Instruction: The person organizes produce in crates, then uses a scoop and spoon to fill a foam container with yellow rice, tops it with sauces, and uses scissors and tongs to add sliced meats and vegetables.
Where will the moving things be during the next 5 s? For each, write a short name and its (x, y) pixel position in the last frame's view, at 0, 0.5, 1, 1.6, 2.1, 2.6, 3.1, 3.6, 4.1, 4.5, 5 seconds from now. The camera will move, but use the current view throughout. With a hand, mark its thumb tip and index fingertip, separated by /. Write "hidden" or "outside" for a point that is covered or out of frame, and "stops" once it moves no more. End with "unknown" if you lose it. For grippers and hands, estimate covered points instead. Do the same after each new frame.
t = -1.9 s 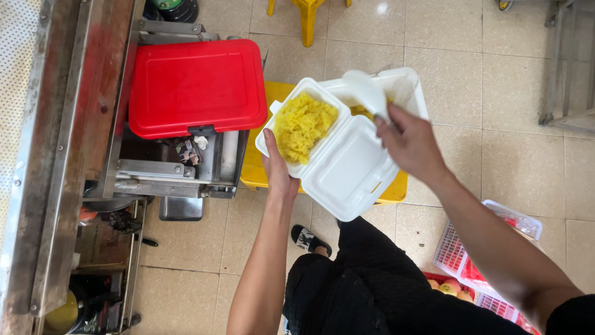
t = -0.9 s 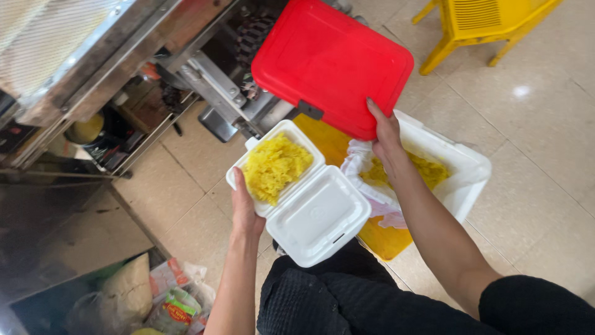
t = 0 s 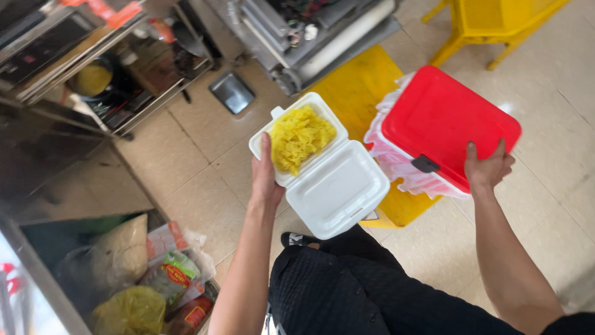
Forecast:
white foam clamshell container: (318, 165) (190, 254) outside outside outside outside outside outside outside outside outside
left hand: (265, 136)/(279, 130) (160, 254)/(154, 244) outside outside outside outside outside outside outside outside outside
right hand: (456, 142)/(480, 138) (148, 252)/(131, 242) outside outside outside outside outside outside outside outside outside

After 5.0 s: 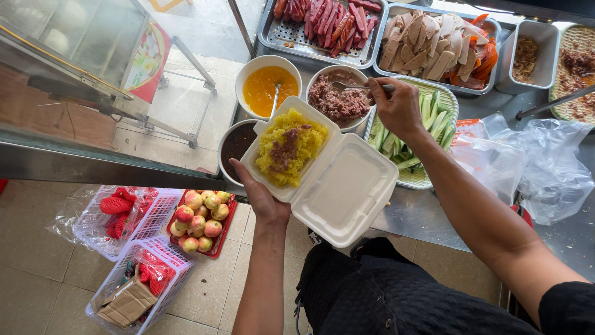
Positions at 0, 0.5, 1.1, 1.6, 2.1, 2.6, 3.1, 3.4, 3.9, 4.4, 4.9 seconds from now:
white foam clamshell container: (316, 169) (316, 157) (332, 147) (314, 166) (367, 124) (566, 241) (533, 219) (519, 208) (530, 198) (537, 205) (542, 215)
long metal pâté spoon: (361, 87) (372, 81) (371, 108) (385, 77) (310, 65) stops
left hand: (232, 163)/(261, 140) (231, 151)/(259, 129) (237, 137)/(268, 114) (225, 154)/(259, 131) (279, 122)/(314, 93) (518, 191)/(546, 218) (569, 233)/(561, 238) (541, 223)/(548, 228) (524, 216)/(533, 213) (512, 209)/(537, 218) (518, 213)/(545, 225)
right hand: (372, 81)/(369, 84) (401, 69)/(388, 77) (407, 88)/(392, 95) (403, 69)/(392, 74) (388, 172)/(383, 152) outside outside outside outside outside outside

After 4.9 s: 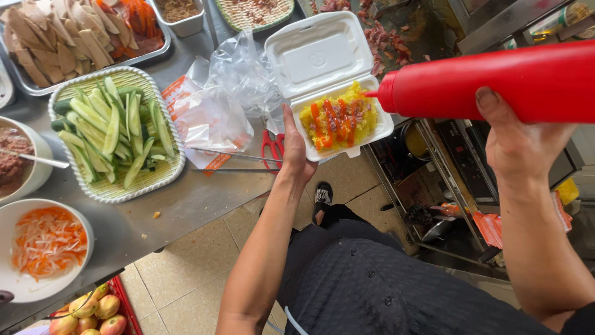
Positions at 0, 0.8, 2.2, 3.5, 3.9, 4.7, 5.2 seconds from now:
white foam clamshell container: (331, 87) (297, 87) (257, 77) stops
red squeeze bottle: (493, 86) (477, 94) hidden hidden hidden (463, 41) (463, 41)
metal tongs: (237, 162) (237, 162) (197, 153) (186, 152) stops
red-handled scissors: (271, 142) (271, 142) (271, 142) (202, 140) (210, 151) (313, 129) (356, 118)
cucumber strip: hidden hidden (114, 177) (59, 135) (45, 145) (266, 99) (242, 58)
left hand: (286, 107)/(316, 97) (265, 107)/(294, 94) (118, 192)/(106, 194) (68, 148)/(55, 150) (42, 136)/(37, 133) (249, 106)/(252, 106) (262, 105)/(255, 108)
right hand: (475, 118)/(511, 86) (508, 91)/(468, 90) (225, 156)/(212, 138) (221, 160)/(223, 129) (225, 159)/(225, 156) (322, 133)/(307, 147) (354, 119)/(349, 116)

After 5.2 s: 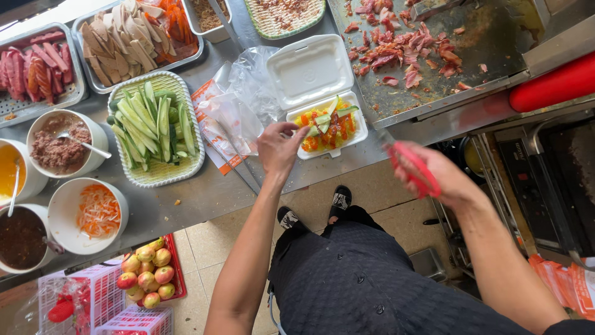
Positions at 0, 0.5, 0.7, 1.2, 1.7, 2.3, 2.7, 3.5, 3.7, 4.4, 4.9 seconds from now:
metal tongs: (236, 163) (234, 164) (224, 152) (124, 96) (59, 74) (38, 89) (7, 92) (14, 92) (6, 87) outside (93, 121)
red-handled scissors: (400, 156) (380, 51) (366, 52) stops
bunch of red sausage strips: hidden hidden hidden hidden hidden hidden hidden hidden hidden (14, 71) (179, 84)
left hand: (302, 127)/(295, 129) (250, 166)/(244, 176) (234, 159)/(242, 164) (110, 145)/(125, 137) (41, 179)/(55, 166) (37, 180)/(52, 167) (37, 184)/(54, 172) (31, 172)/(47, 160) (32, 172)/(48, 160) (44, 157)/(61, 145) (173, 103)/(168, 95)
right hand: (397, 158)/(393, 149) (371, 83)/(375, 66) (275, 136)/(267, 133) (129, 100)/(146, 98) (61, 78)/(63, 68) (52, 93)/(57, 83) (31, 85)/(47, 86) (56, 82)/(69, 79) (55, 80)/(68, 77) (54, 66)/(66, 64) (224, 134)/(228, 122)

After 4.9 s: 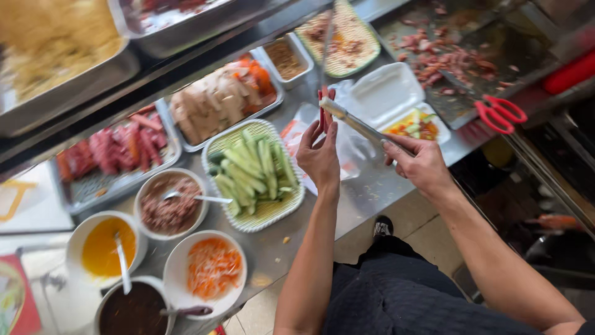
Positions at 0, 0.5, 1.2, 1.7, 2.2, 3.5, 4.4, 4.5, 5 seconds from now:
white foam clamshell container: (400, 110) (400, 110) (400, 110) (400, 110) (400, 110) (400, 110) (388, 97) (387, 97) (384, 112)
metal tongs: (363, 128) (594, 97) outside stops
red-handled scissors: (491, 110) (491, 110) (557, 45) outside outside outside outside outside outside
bunch of red sausage strips: (325, 110) (391, 112) (378, 119) (411, 97) (409, 105) (400, 117) (384, 113) (384, 115) (380, 131)
left hand: (329, 126)/(315, 121) (391, 123)/(381, 117) (373, 123)/(364, 121) (400, 98)/(395, 94) (400, 107)/(396, 104) (378, 124)/(372, 121) (356, 130)/(356, 135) (356, 134)/(350, 129) (350, 145)/(356, 127)
right hand: (385, 146)/(378, 137) (465, 158)/(454, 150) (450, 112)/(451, 88) (483, 153)/(456, 158) (454, 145)/(431, 153) (441, 108)/(439, 106) (425, 95)/(421, 89) (427, 93)/(420, 86) (436, 97)/(417, 95)

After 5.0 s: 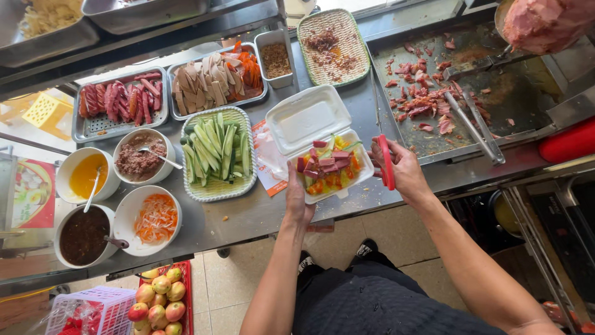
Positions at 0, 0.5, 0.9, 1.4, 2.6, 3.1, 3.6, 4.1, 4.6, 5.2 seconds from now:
white foam clamshell container: (318, 142) (275, 130) (387, 137) outside (567, 217) (516, 192) (501, 157) (532, 127) (538, 131) (286, 230)
metal tongs: (475, 125) (475, 125) (517, 151) outside outside outside (561, 228) (576, 170) (585, 173) (383, 194)
red-handled scissors: (382, 141) (366, 161) (359, 177) (351, 196) stops
bunch of red sausage strips: (325, 163) (311, 170) (356, 173) (414, 196) (439, 213) (424, 196) (426, 172) (421, 165) (411, 163) (302, 191)
clump of shaved roast meat: hidden hidden hidden (527, 165) (441, 204) (426, 186) (433, 162) (422, 156) hidden hidden
clump of shaved roast meat: hidden hidden hidden hidden (537, 199) (510, 187) (445, 183) (413, 175) (408, 176) (305, 200)
small piece of shaved roast meat: hidden hidden hidden hidden hidden hidden hidden (495, 145) (447, 154) (321, 175)
left hand: (290, 163)/(309, 152) (277, 164)/(301, 155) (320, 161)/(343, 156) (381, 183)/(398, 174) (409, 193)/(430, 191) (395, 182)/(416, 179) (397, 164)/(421, 160) (387, 157)/(408, 151) (377, 162)/(397, 150) (266, 203)/(286, 178)
right hand: (378, 148)/(372, 143) (357, 172)/(366, 160) (487, 185)/(516, 176) (569, 235)/(587, 223) (562, 264)/(583, 250) (577, 268)/(585, 250) (540, 262)/(548, 231) (539, 195)/(551, 183) (567, 197)/(558, 172) (419, 182)/(409, 153)

